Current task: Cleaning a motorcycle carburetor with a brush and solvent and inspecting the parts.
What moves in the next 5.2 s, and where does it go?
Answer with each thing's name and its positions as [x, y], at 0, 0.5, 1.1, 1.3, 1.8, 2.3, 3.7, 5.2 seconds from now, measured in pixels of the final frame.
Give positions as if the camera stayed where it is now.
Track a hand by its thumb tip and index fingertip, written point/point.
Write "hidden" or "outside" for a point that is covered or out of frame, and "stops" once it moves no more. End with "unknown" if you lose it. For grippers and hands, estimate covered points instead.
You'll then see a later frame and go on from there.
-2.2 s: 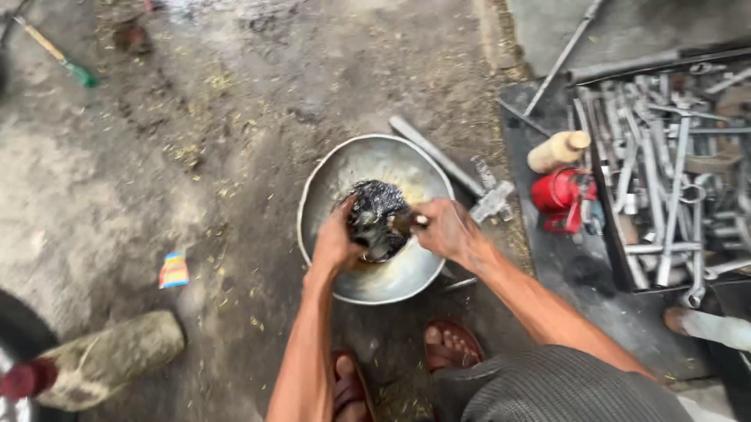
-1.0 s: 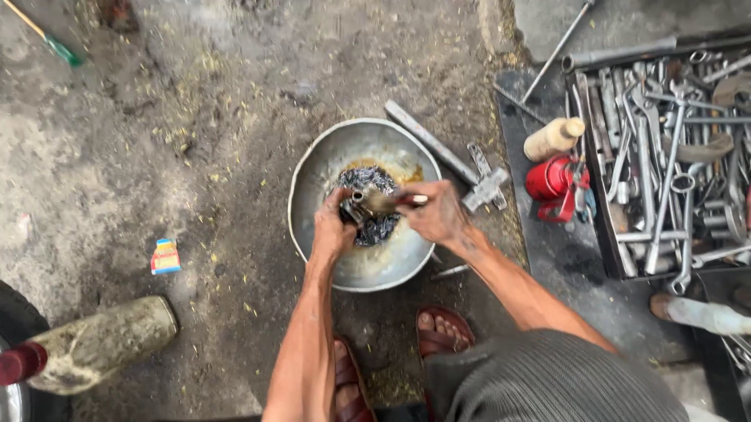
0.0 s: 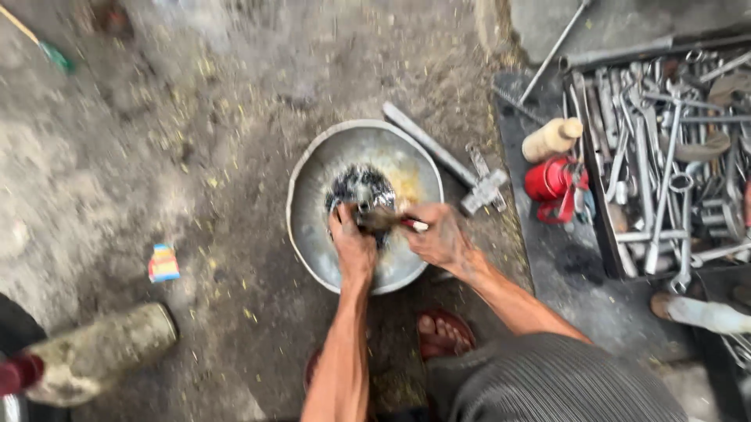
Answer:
metal motorcycle carburetor: [363, 213] [355, 222] [346, 225] [343, 228] [349, 218] [350, 223] [351, 232] [367, 232]
red-handled cleaning brush: [393, 220] [386, 202] [388, 218] [391, 231] [404, 218] [402, 222] [391, 233] [402, 245]
left hand: [357, 225]/[346, 195] [352, 234]/[332, 204] [352, 238]/[330, 212] [366, 226]/[337, 220] [353, 224]/[338, 218] [359, 233]/[347, 226] [353, 214]/[326, 235] [367, 213]/[344, 222]
right hand: [406, 226]/[392, 220] [380, 214]/[374, 204] [388, 224]/[384, 219] [391, 227]/[388, 222] [406, 226]/[403, 219] [398, 228]/[396, 219] [402, 243]/[393, 234] [404, 240]/[396, 235]

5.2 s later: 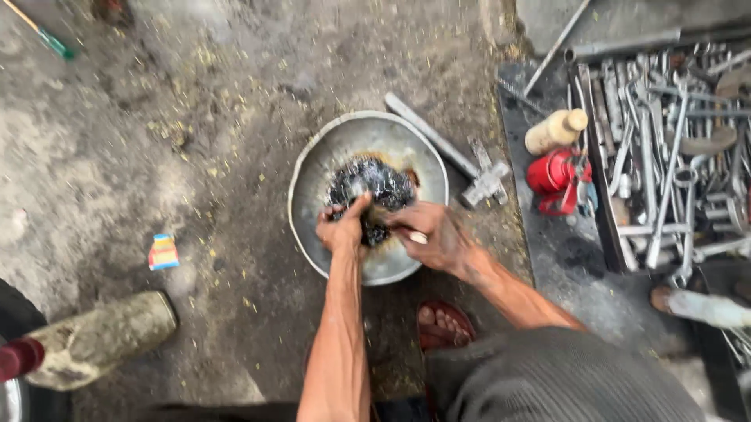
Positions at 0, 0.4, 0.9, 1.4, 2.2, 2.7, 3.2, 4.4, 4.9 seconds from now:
metal motorcycle carburetor: [364, 216] [363, 207] [362, 193] [363, 193] [373, 213] [365, 222] [364, 207] stops
red-handled cleaning brush: [399, 229] [402, 214] [399, 207] [396, 201] [405, 188] [402, 200] [401, 200] [390, 180] [378, 194]
left hand: [364, 196]/[340, 205] [370, 195]/[346, 209] [370, 196]/[340, 206] [360, 198]/[334, 205] [359, 217]/[377, 192] [358, 220]/[371, 202] [345, 219]/[367, 195] [355, 212]/[357, 196] [355, 213]/[359, 195]
right hand: [401, 223]/[393, 218] [402, 217]/[394, 208] [405, 206]/[397, 201] [402, 213]/[398, 208] [410, 198]/[395, 190] [408, 209]/[397, 205] [406, 204]/[398, 198] [388, 186]/[386, 178] [389, 190]/[379, 186]

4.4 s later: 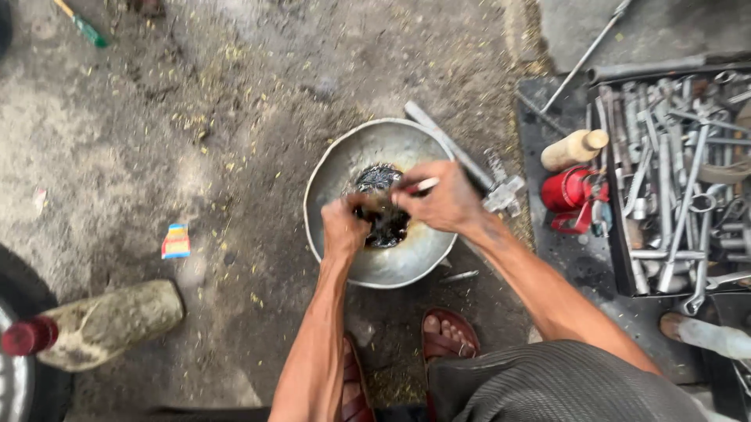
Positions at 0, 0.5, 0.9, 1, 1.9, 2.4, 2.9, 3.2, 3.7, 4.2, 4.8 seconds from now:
red-handled cleaning brush: [406, 192] [393, 205] [412, 191] [411, 184] [417, 193] [415, 200] [424, 211] [417, 204] [411, 202] [410, 207] [417, 211]
right hand: [403, 198]/[402, 190] [404, 202]/[394, 198] [411, 194]/[406, 183] [416, 189]/[413, 178] [417, 196]/[418, 187] [409, 203]/[408, 201] [418, 208]/[418, 205] [412, 207]/[411, 208] [406, 207]/[402, 203] [404, 208]/[402, 201] [415, 216]/[413, 207]

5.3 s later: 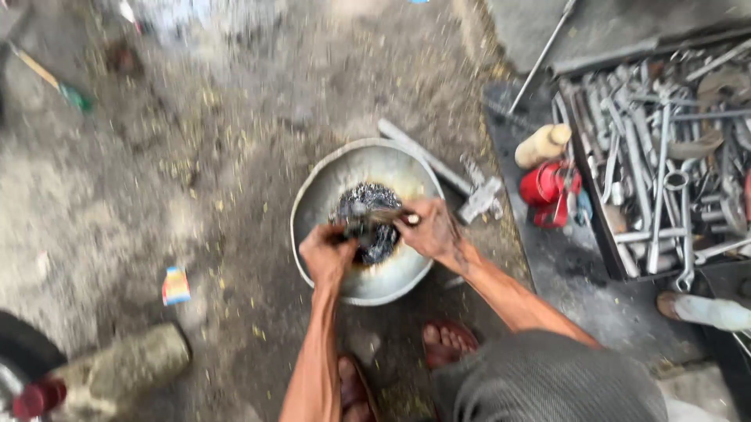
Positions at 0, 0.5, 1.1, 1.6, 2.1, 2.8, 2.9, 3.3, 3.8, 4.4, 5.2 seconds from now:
metal motorcycle carburetor: [354, 225] [350, 206] [358, 230] [342, 227] [352, 232] [349, 208] [353, 211] [334, 208] [328, 207] [328, 200] [335, 210]
red-handled cleaning brush: [393, 216] [413, 232] [403, 228] [369, 256] stops
left hand: [352, 241]/[342, 226] [341, 218]/[337, 206] [352, 204]/[355, 208] [319, 205]/[334, 204] [332, 205]/[346, 209] [334, 185]/[336, 200] [334, 185]/[335, 201] [318, 186]/[324, 199] [315, 193]/[309, 190] [318, 186]/[310, 173] [325, 200]/[308, 200]
right hand: [403, 228]/[395, 222] [414, 231]/[411, 227] [406, 222]/[404, 217] [398, 247]/[380, 222] [391, 235]/[363, 219] [389, 219]/[347, 211] [385, 221]/[346, 209] [362, 226]/[325, 207] [345, 251]/[337, 203] [338, 256]/[322, 198] [373, 224]/[343, 220]

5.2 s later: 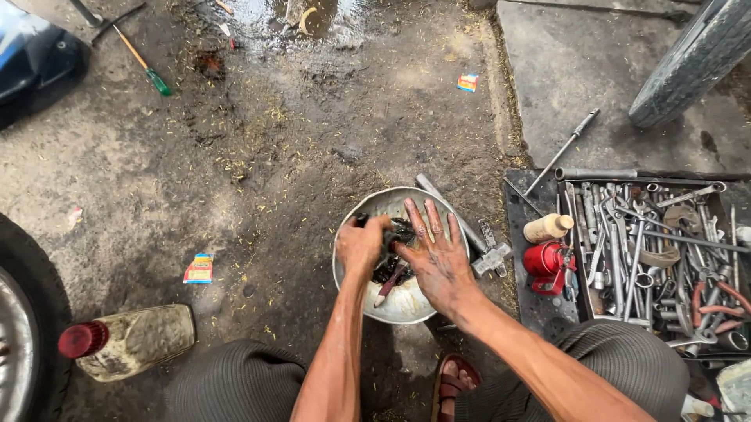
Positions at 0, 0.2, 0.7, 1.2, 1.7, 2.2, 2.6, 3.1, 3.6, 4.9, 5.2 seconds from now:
metal motorcycle carburetor: [387, 239] [387, 240] [390, 245] [391, 247] [371, 247] [370, 244] [392, 252] [396, 251] [394, 249] [380, 238] [379, 240]
left hand: [386, 229]/[362, 226] [387, 228]/[368, 228] [387, 229]/[379, 227] [391, 233]/[379, 233] [356, 227]/[362, 232] [355, 227]/[366, 232] [378, 234]/[392, 242] [384, 229]/[394, 237] [386, 235]/[373, 245] [370, 221]/[372, 220] [372, 222]/[369, 221]
right hand: [425, 256]/[396, 249] [432, 258]/[395, 247] [439, 267]/[396, 250] [424, 264]/[399, 251] [400, 218]/[403, 214] [392, 248]/[400, 260] [407, 222]/[404, 225] [427, 256]/[395, 244] [420, 253]/[392, 252] [382, 269]/[378, 234] [387, 276]/[377, 237]

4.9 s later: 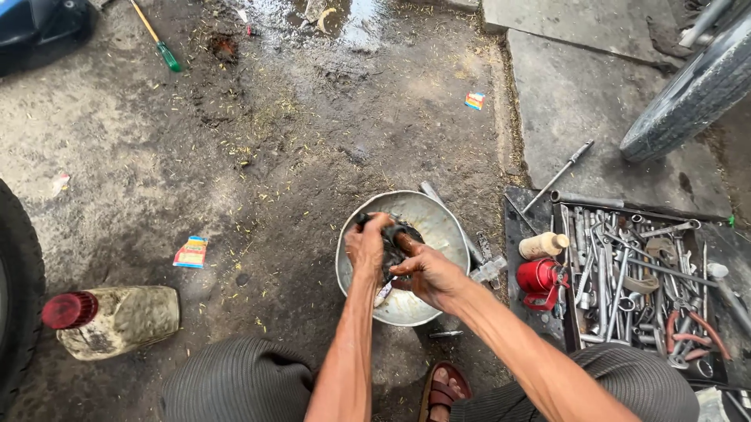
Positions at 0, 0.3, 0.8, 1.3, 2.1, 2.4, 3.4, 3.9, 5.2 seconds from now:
metal motorcycle carburetor: [393, 241] [392, 243] [392, 245] [383, 254] [399, 265] [400, 261] [399, 258] stops
left hand: [386, 223]/[385, 223] [386, 224]/[381, 224] [385, 229]/[380, 233] [381, 230]/[390, 230] [404, 230]/[412, 239] [409, 226]/[412, 235] [411, 239]/[406, 241] [403, 227]/[402, 214] [410, 237]/[404, 222]
right hand: [396, 272]/[391, 237] [400, 280]/[390, 240] [436, 270]/[396, 245] [435, 247]/[419, 229] [429, 231]/[421, 234] [439, 222]/[430, 233] [400, 298]/[403, 303] [415, 291]/[421, 299] [408, 308]/[410, 308]

